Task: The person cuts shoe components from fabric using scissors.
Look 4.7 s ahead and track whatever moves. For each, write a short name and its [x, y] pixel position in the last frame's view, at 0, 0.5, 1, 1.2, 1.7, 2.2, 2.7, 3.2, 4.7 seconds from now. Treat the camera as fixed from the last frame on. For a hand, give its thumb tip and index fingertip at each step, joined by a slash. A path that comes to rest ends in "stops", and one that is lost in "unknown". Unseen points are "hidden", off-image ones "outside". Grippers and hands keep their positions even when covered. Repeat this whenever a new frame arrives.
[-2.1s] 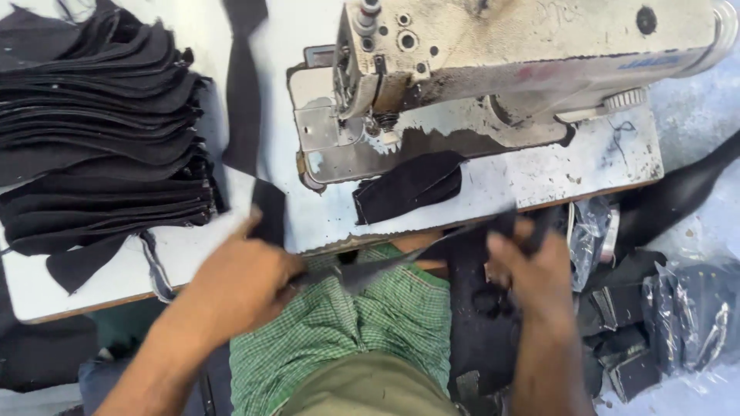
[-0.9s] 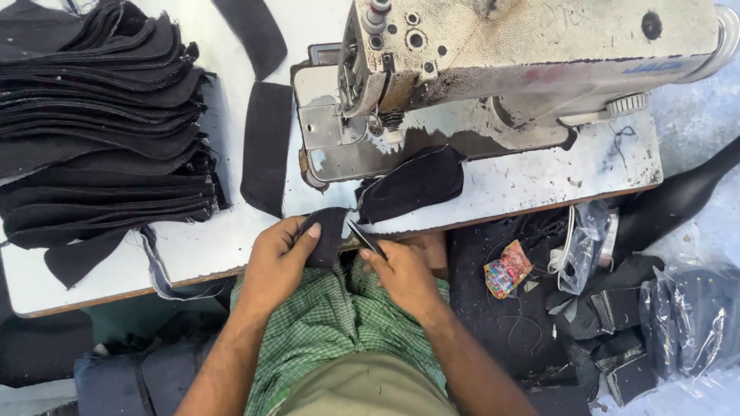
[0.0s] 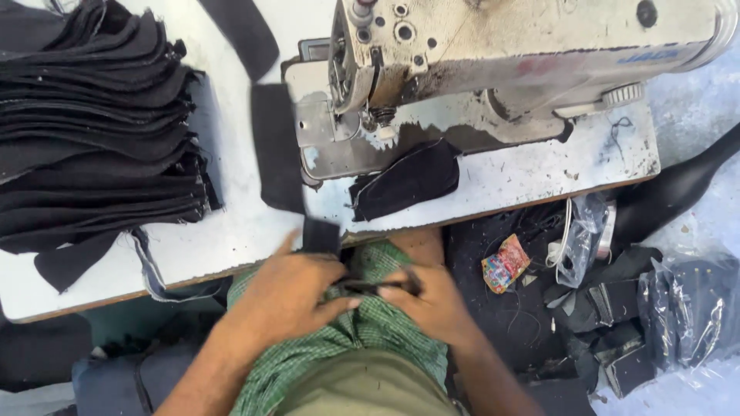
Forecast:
black-handled scissors: [410, 283] [491, 170] [376, 231] [367, 224] [363, 218] [447, 277] [476, 228] [388, 245] [362, 216]
chain of stitched black fabric pieces: [335, 272] [329, 219] [328, 225] [322, 222] [325, 227] [331, 276] [337, 241] [341, 242] [325, 233]
left hand: [352, 295]/[339, 286] [323, 223]/[315, 220] [319, 229]/[316, 221] [318, 231]/[316, 227] [319, 234]/[316, 233] [335, 297]/[321, 280] [328, 248]/[327, 239] [330, 246]/[330, 232] [309, 236]/[311, 226]
right hand: [386, 290]/[387, 286] [470, 163]/[476, 163] [366, 241]/[363, 249] [359, 231]/[361, 240] [351, 220]/[359, 233] [417, 283]/[422, 281] [484, 202]/[464, 199] [386, 255]/[382, 258] [358, 219]/[366, 230]

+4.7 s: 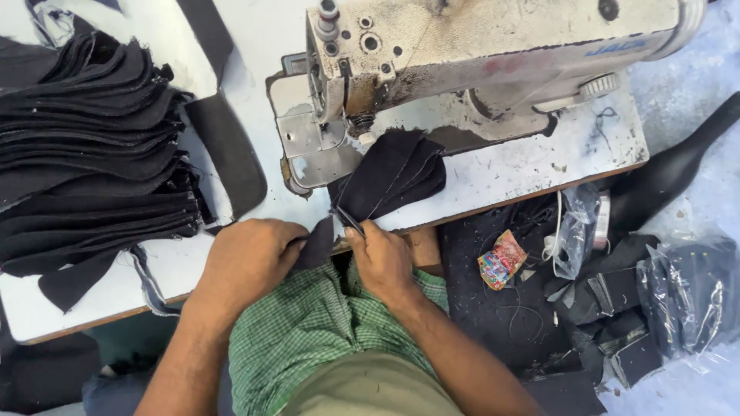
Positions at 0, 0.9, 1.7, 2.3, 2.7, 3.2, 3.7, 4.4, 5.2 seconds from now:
black-handled scissors: [354, 228] [497, 168] [373, 233] [410, 261] [444, 307] [487, 176] [374, 243] [373, 226] [488, 173]
chain of stitched black fabric pieces: [316, 245] [337, 245] [336, 249] [343, 262] [334, 282] [321, 240] [325, 238] [323, 247] [322, 231]
left hand: [299, 248]/[302, 239] [320, 255]/[316, 254] [316, 255]/[318, 243] [322, 267]/[324, 259] [319, 299]/[321, 265] [322, 247]/[313, 253] [317, 239]/[322, 259] [312, 248]/[328, 263] [315, 238]/[309, 235]
right hand: [349, 230]/[359, 241] [469, 159]/[478, 155] [361, 238]/[361, 253] [400, 273]/[394, 274] [406, 315]/[407, 300] [480, 182]/[485, 173] [372, 257]/[369, 261] [367, 237]/[369, 251] [469, 169]/[470, 174]

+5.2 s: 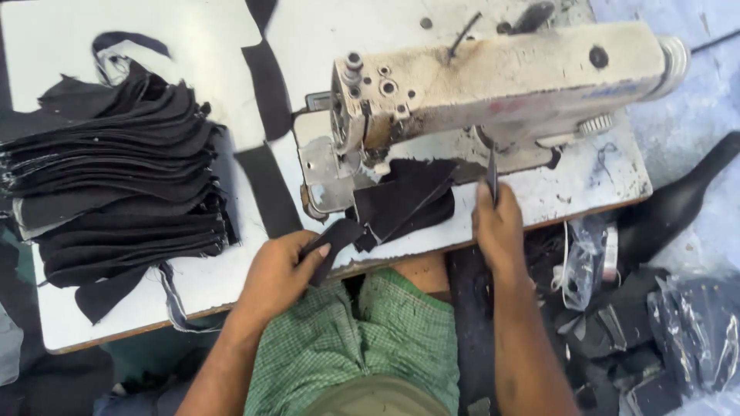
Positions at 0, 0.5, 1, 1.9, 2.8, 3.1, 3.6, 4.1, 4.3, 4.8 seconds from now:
black-handled scissors: [493, 191] [385, 245] [422, 280] [400, 251] [468, 289] [500, 174] [398, 254] [388, 246] [398, 236] [477, 288]
chain of stitched black fabric pieces: [333, 243] [337, 247] [346, 276] [351, 256] [336, 273] [351, 246] [350, 259] [351, 267] [349, 267] [329, 288]
left hand: [326, 250]/[321, 247] [324, 251]/[325, 257] [358, 297]/[345, 299] [326, 266]/[327, 250] [334, 305]/[327, 278] [337, 273]/[336, 263] [335, 282]/[338, 265] [334, 286]/[338, 272] [332, 290]/[335, 277] [314, 316]/[307, 298]
right hand: [474, 186]/[476, 192] [380, 255]/[377, 259] [394, 288]/[400, 281] [397, 261]/[395, 268] [450, 297]/[456, 295] [479, 177]/[483, 183] [392, 267]/[398, 281] [384, 251]/[387, 262] [393, 241]/[393, 255] [458, 279]/[473, 287]

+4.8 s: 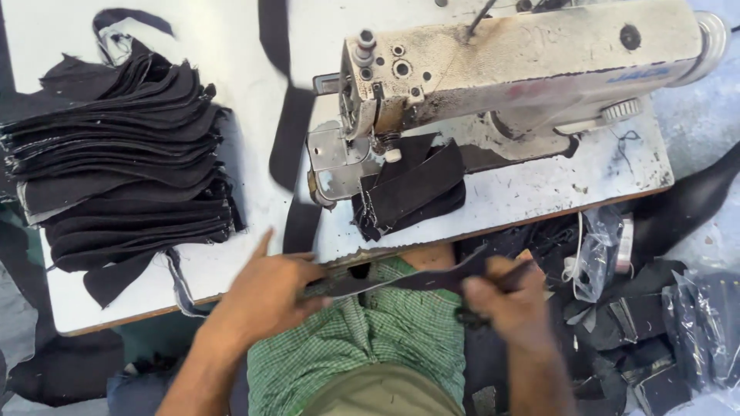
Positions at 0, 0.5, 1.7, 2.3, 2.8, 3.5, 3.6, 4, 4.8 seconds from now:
black-handled scissors: [491, 291] [479, 227] [432, 282] [460, 204] [461, 203] [471, 282] [470, 283] [452, 285] [443, 284]
chain of stitched black fabric pieces: [341, 284] [342, 237] [382, 277] [372, 211] [370, 213] [364, 220] [366, 220] [367, 224] [357, 216]
left hand: [325, 312]/[319, 293] [332, 252]/[329, 255] [369, 288]/[365, 289] [365, 204]/[348, 222] [362, 206]/[346, 221] [363, 218]/[350, 225] [363, 219]/[350, 226] [363, 224]/[349, 232] [350, 218]/[335, 229]
right hand: [472, 281]/[487, 290] [482, 212]/[471, 213] [402, 282]/[408, 289] [437, 184]/[448, 205] [438, 189]/[448, 208] [505, 240]/[476, 250] [491, 245]/[471, 256] [457, 255]/[445, 265] [458, 258]/[439, 269]

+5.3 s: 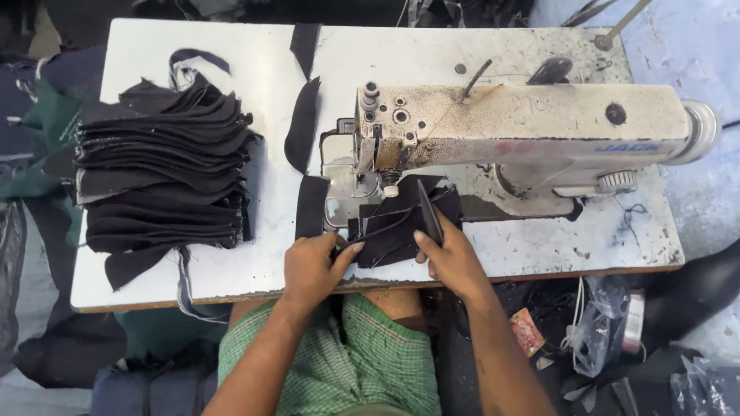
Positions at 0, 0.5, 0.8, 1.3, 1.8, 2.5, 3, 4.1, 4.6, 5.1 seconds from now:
black-handled scissors: [432, 225] [465, 261] [470, 289] [523, 254] [411, 292] [403, 270] [403, 271] [399, 268] [397, 269] [393, 263]
chain of stitched black fabric pieces: [361, 240] [382, 254] [390, 298] [364, 262] [364, 267] [363, 271] [365, 273] [362, 273] stops
left hand: [360, 246]/[339, 253] [376, 255]/[357, 236] [383, 299]/[384, 290] [361, 261]/[355, 257] [354, 266]/[357, 275] [352, 274]/[354, 282] [353, 274]/[355, 283] [350, 276]/[352, 282] [347, 273]/[350, 280] [344, 272]/[347, 282]
right hand: [417, 235]/[421, 205] [444, 258]/[457, 226] [446, 283]/[456, 257] [503, 241]/[517, 235] [407, 304]/[402, 307] [395, 279]/[401, 290] [393, 276]/[398, 296] [389, 274]/[387, 288] [386, 275]/[382, 281] [384, 267]/[386, 280]

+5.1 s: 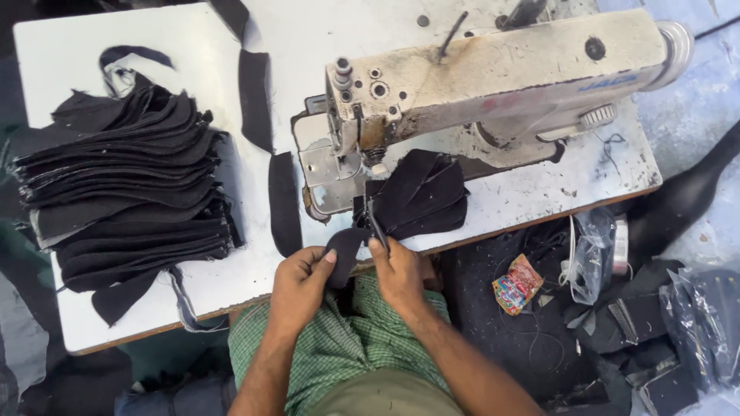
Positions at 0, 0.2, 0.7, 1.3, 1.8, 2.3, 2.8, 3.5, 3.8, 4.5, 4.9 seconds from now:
black-handled scissors: [379, 233] [386, 232] [466, 279] [493, 223] [388, 239] [392, 236] [496, 282] [445, 296] [415, 250] [403, 243] [459, 293]
chain of stitched black fabric pieces: [345, 251] [344, 255] [347, 271] [342, 237] [343, 241] [341, 245] [356, 279] [358, 244] [362, 248] [358, 255] [357, 279]
left hand: [332, 253]/[336, 261] [332, 258]/[336, 263] [339, 296]/[321, 287] [344, 240]/[342, 249] [341, 240]/[336, 260] [338, 246]/[338, 259] [347, 295]/[335, 286] [346, 255]/[344, 243] [344, 258]/[344, 244] [340, 263]/[341, 252] [352, 304]/[348, 298]
right hand: [371, 239]/[375, 251] [384, 244]/[383, 254] [447, 262]/[446, 262] [493, 195]/[481, 199] [378, 246]/[372, 255] [386, 241]/[382, 259] [463, 281]/[461, 278] [458, 247]/[433, 248] [413, 258]/[402, 263] [394, 247]/[395, 261] [436, 288]/[441, 289]

